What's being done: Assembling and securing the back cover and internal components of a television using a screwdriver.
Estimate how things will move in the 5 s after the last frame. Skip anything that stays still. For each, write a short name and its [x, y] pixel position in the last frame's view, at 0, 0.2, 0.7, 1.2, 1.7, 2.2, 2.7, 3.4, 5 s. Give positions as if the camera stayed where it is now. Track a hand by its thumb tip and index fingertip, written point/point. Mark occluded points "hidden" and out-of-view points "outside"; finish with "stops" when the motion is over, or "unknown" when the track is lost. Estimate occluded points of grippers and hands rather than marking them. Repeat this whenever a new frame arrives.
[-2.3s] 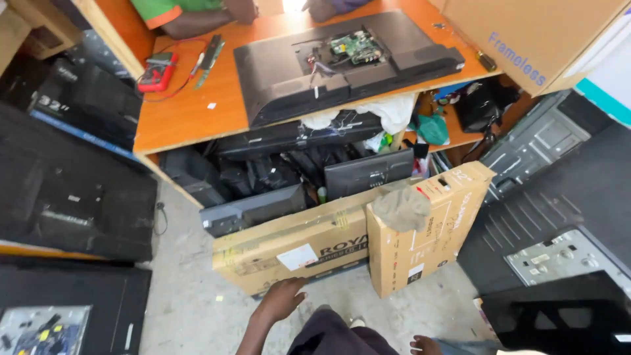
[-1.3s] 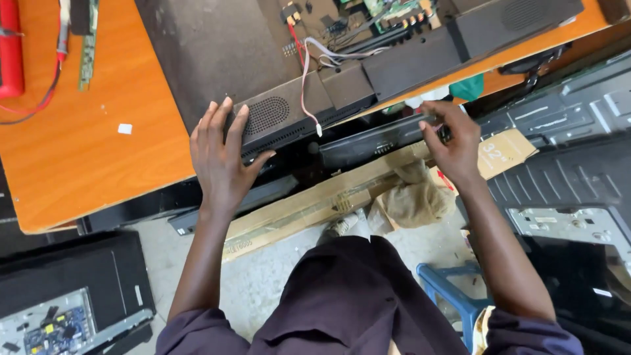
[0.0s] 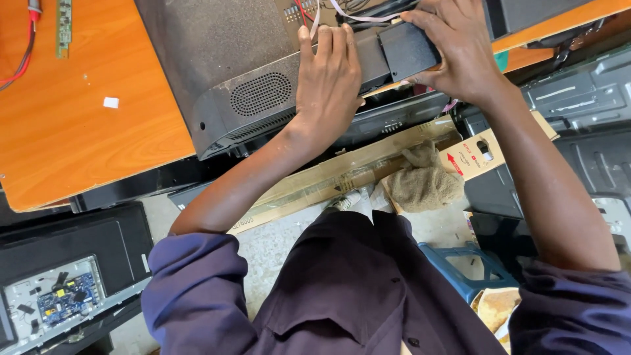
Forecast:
dark grey speaker cover strip: [503, 18] [501, 19] [503, 17] [505, 12] [502, 16] [507, 17] [508, 18] [503, 15] outside
left hand: [361, 102]/[345, 25] [345, 58]/[341, 37] [348, 74]/[345, 34] [345, 73]/[343, 38] [350, 66]/[342, 38] [349, 62]/[339, 39] [348, 61]/[338, 36] [351, 62]/[339, 36] [384, 96]/[382, 9]
right hand: [398, 76]/[406, 15] [396, 75]/[405, 14] [395, 78]/[404, 13] [394, 77]/[406, 12] [386, 89]/[394, 8] [382, 92]/[391, 23] [391, 88]/[385, 22] [384, 97]/[385, 30] unknown

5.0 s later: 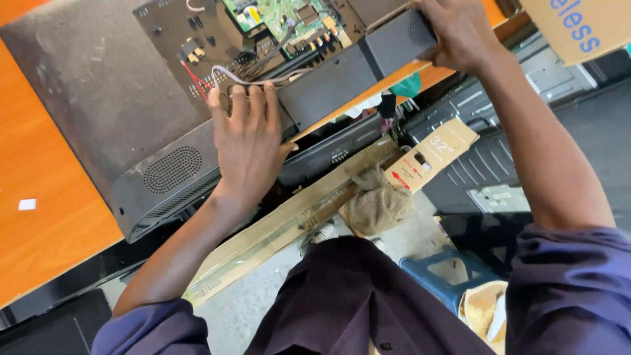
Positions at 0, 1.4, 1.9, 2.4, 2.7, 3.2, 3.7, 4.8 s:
dark grey speaker cover strip: [375, 57] [368, 63] [375, 70] [367, 55] [367, 55] [378, 51] [367, 54] [365, 63]
left hand: [297, 148]/[269, 83] [325, 101]/[340, 68] [332, 106]/[347, 66] [341, 106]/[331, 57] [365, 96]/[351, 34] [430, 48]/[413, 12] stops

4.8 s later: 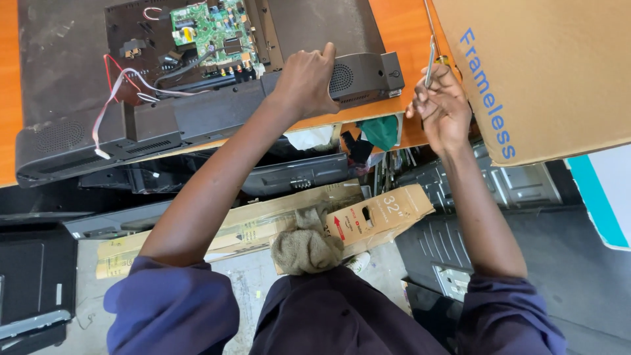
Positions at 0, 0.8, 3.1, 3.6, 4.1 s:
dark grey speaker cover strip: [286, 103] [282, 101] [294, 88] stops
thin silver metal tool: [430, 64] [429, 93] [392, 36] [392, 36] hidden
left hand: [337, 109]/[325, 72] [334, 108]/[324, 71] outside outside outside
right hand: [430, 89]/[427, 75] [436, 99]/[424, 116] unknown

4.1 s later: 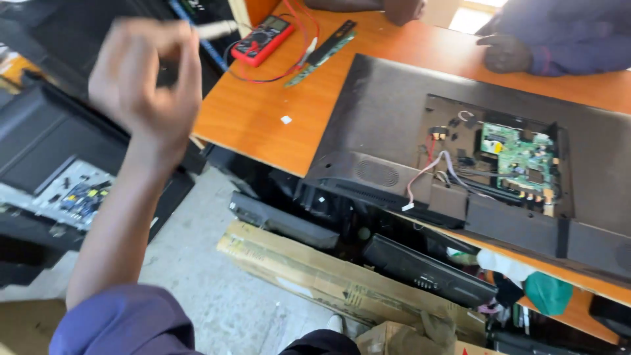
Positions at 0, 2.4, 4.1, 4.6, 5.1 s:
dark grey speaker cover strip: [577, 240] [577, 240] [523, 244] [518, 243] [513, 243]
grey test probe with black lead: [209, 31] hidden [556, 282] [567, 274] [581, 279]
left hand: [181, 26]/[183, 42] [292, 134]/[296, 111] [498, 246]/[501, 209] unknown
right hand: [531, 336]/[537, 320] [526, 317]/[538, 316] [538, 265]/[534, 261] [548, 258]/[523, 266] [562, 263]/[536, 262]

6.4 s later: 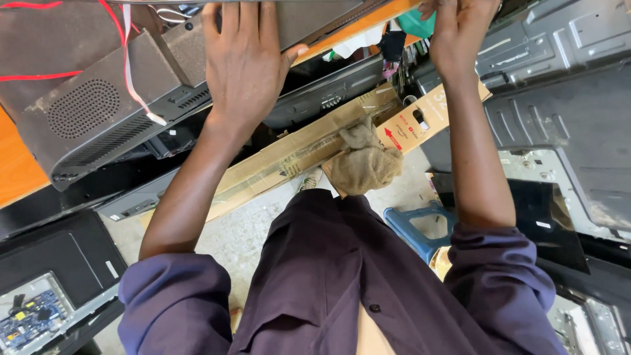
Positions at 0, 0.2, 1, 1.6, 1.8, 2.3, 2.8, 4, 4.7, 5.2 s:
dark grey speaker cover strip: [330, 17] [331, 13] outside outside outside outside outside outside outside outside
grey test probe with black lead: hidden hidden outside [477, 19] [513, 2] [495, 6] outside outside outside outside
right hand: outside/[424, 8] outside/[426, 8] outside/[431, 9] [470, 4]/[453, 1] outside outside outside outside outside outside

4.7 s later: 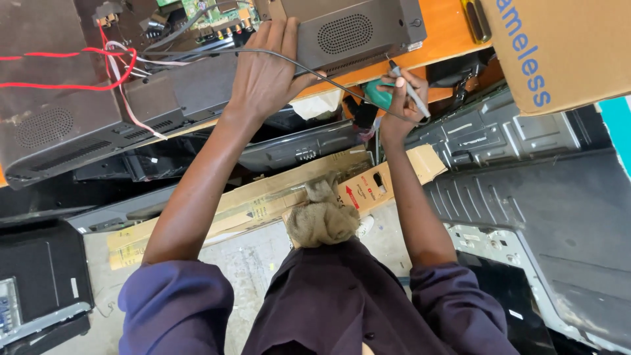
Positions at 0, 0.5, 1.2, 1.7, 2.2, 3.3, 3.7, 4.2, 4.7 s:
grey test probe with black lead: [408, 89] [427, 27] [431, 30] [434, 44] [412, 97] hidden hidden hidden hidden
left hand: [330, 74]/[294, 18] [331, 68]/[294, 18] [371, 48]/[352, 28] [375, 48]/[349, 27] [379, 68]/[372, 17] [81, 170]/[63, 160] [63, 175]/outside [20, 193]/outside [22, 196]/outside
right hand: [402, 77]/[403, 70] [409, 27]/[424, 60] [410, 28]/[412, 49] [417, 39]/[406, 52] [405, 88]/[393, 79] unknown

